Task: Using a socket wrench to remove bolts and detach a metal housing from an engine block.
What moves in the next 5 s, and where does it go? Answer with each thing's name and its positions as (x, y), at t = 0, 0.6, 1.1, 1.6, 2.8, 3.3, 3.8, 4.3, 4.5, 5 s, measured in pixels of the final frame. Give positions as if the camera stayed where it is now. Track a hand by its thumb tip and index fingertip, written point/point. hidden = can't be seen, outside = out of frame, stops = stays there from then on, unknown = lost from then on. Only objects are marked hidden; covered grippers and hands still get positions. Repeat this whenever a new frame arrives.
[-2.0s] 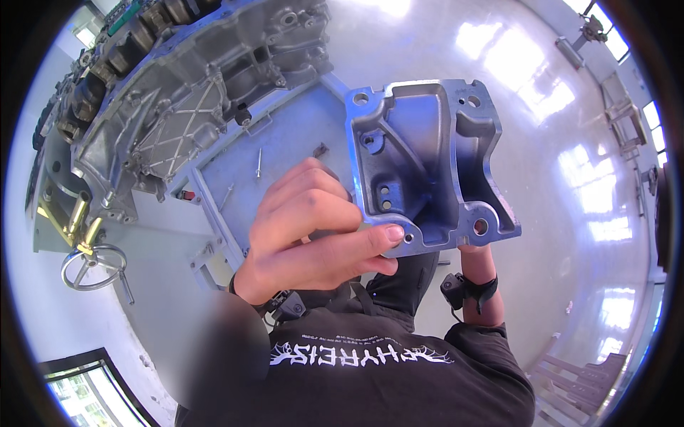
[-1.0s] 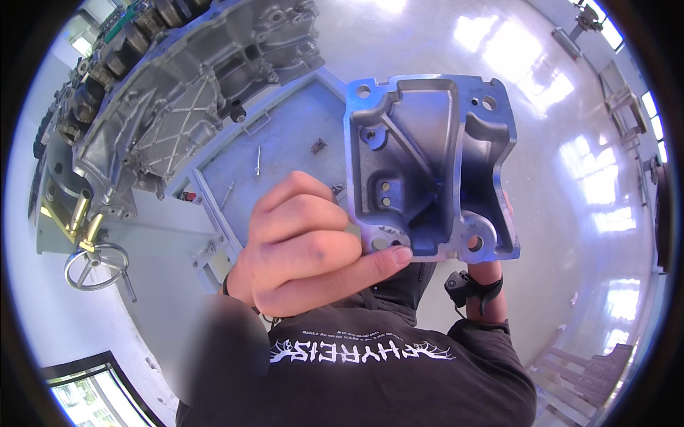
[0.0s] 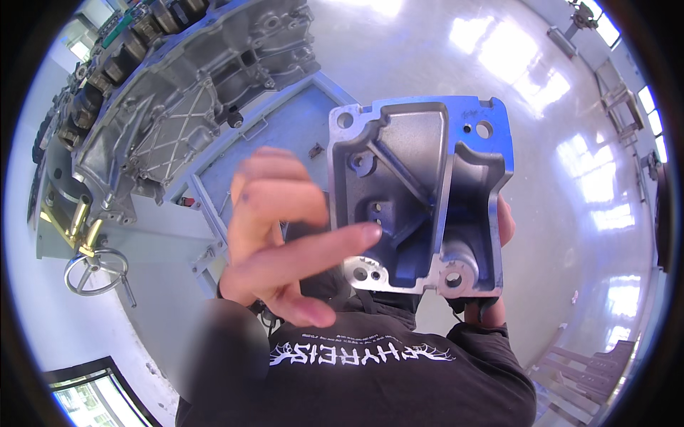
silver cast metal housing: (420, 196) (407, 200) (369, 165) (353, 156) (316, 159) (326, 188) (338, 180) (322, 146) (324, 127) (333, 120)
left hand: (358, 315)/(366, 248) (327, 255)/(340, 222) (340, 171)/(328, 131) (334, 151)/(320, 122) (296, 126)/(335, 109) (308, 166)/(336, 151) (294, 149)/(312, 133) (346, 169)/(335, 139) (335, 162)/(335, 138) (335, 151)/(338, 127)
right hand: (442, 222)/(459, 177) (441, 223)/(454, 180) (415, 167)/(394, 182) (406, 155)/(370, 181) (357, 173)/(362, 148) (368, 204)/(358, 193) (377, 217)/(366, 175) (339, 192)/(347, 146) (347, 167)/(344, 140) (351, 151)/(364, 111)

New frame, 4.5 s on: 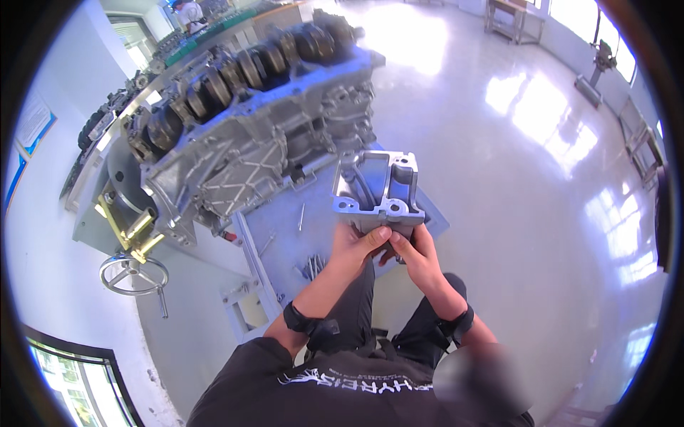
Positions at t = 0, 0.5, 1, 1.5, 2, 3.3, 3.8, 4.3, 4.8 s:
silver cast metal housing: (376, 194) (384, 188) (406, 197) (396, 223) (377, 230) (383, 156) (379, 201) (383, 241) (380, 239)
left hand: (384, 226)/(384, 204) (384, 217)/(388, 195) (352, 215)/(351, 163) (346, 206)/(371, 159) (334, 220)/(341, 200) (328, 163)/(342, 157) (338, 188)/(340, 170) (346, 225)/(355, 185) (345, 225)/(348, 186)
right hand: (393, 231)/(392, 206) (397, 218)/(410, 182) (432, 229)/(418, 201) (402, 250)/(427, 203) (397, 265)/(420, 219) (413, 168)/(412, 153) (398, 229)/(403, 206) (391, 245)/(400, 218) (384, 252)/(399, 219)

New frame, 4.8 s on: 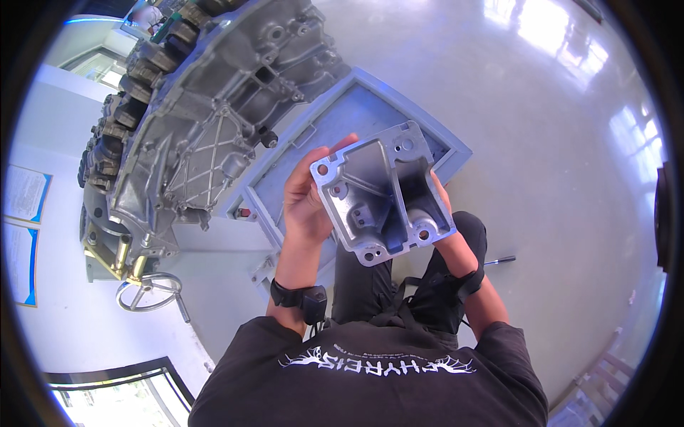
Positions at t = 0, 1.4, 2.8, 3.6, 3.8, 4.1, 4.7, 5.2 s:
silver cast metal housing: (383, 193) (350, 88) (327, 70) (335, 70) (341, 65) (339, 60) (333, 63) (330, 66)
left hand: (328, 189)/(319, 141) (298, 112)/(310, 106) (296, 99)/(312, 104) (303, 101)/(314, 102) (310, 98)/(320, 99) (316, 92)/(327, 94) (312, 95)/(322, 95) (307, 97)/(317, 97)
right hand: (396, 204)/(405, 162) (381, 94)/(388, 102) (361, 57)/(380, 86) (378, 60)/(393, 85) (384, 56)/(395, 81) (381, 49)/(397, 75) (375, 49)/(391, 77) (370, 50)/(388, 79)

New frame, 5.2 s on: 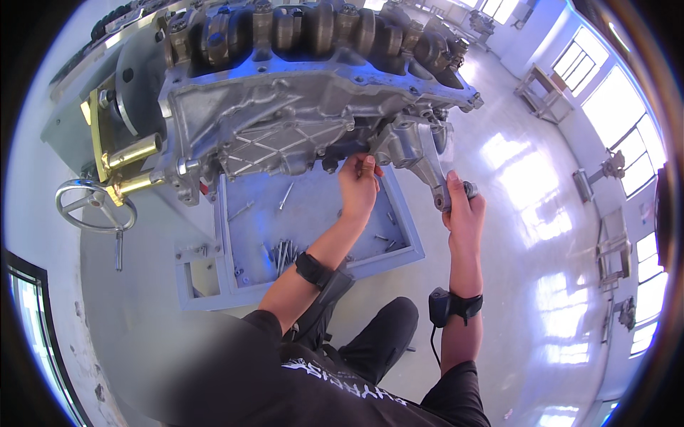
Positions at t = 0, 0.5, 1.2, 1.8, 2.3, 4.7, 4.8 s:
silver cast metal housing: (419, 153) (421, 152) (433, 153) (449, 157) (452, 157) (356, 234) (356, 234)
left hand: (371, 151)/(376, 157) (373, 153)/(377, 159) (370, 154)/(375, 161) (368, 153)/(371, 162) (366, 154)/(370, 162) (343, 281)/(340, 284) (343, 281)/(340, 284)
right hand: (455, 168)/(446, 191) (455, 174)/(446, 194) (450, 173)/(444, 197) (452, 170)/(447, 200) (449, 174)/(446, 203) (370, 228)/(364, 237) (370, 228)/(364, 237)

